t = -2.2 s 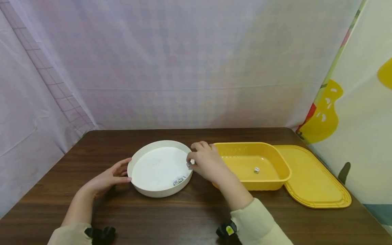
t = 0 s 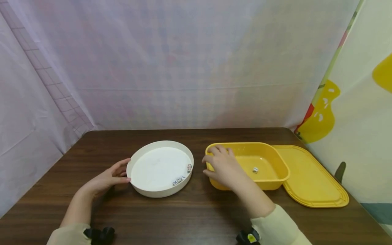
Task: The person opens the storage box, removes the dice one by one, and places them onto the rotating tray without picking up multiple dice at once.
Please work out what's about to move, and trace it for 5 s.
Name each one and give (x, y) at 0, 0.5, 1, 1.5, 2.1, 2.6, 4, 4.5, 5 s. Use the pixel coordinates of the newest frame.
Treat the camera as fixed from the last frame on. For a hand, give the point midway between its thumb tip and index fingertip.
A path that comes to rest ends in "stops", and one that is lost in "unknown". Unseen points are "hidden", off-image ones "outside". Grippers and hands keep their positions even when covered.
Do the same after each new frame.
right hand: (209, 166) (216, 166) (225, 167) (234, 165) (246, 163) (250, 164) (255, 167) (258, 170) (257, 166)

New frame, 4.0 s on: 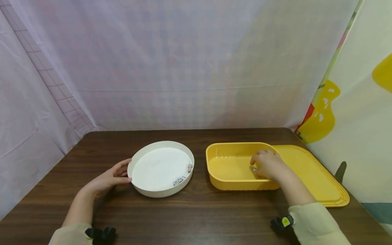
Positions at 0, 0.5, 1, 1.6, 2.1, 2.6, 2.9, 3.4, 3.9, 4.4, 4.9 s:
small white die: (255, 169) (256, 169) (255, 168) (253, 165) (248, 162) (242, 162) (236, 161) (227, 163) (214, 164) (204, 165) (194, 164)
right hand: (256, 167) (258, 170) (257, 166) (255, 164) (251, 163) (244, 162) (239, 162) (230, 163) (217, 164) (208, 165) (198, 166)

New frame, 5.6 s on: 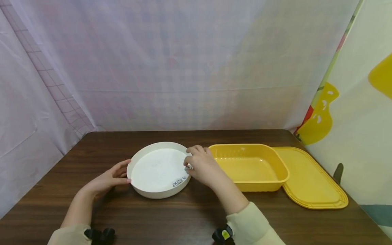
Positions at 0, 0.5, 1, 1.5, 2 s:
small white die: (189, 167) (187, 169) (186, 175) stops

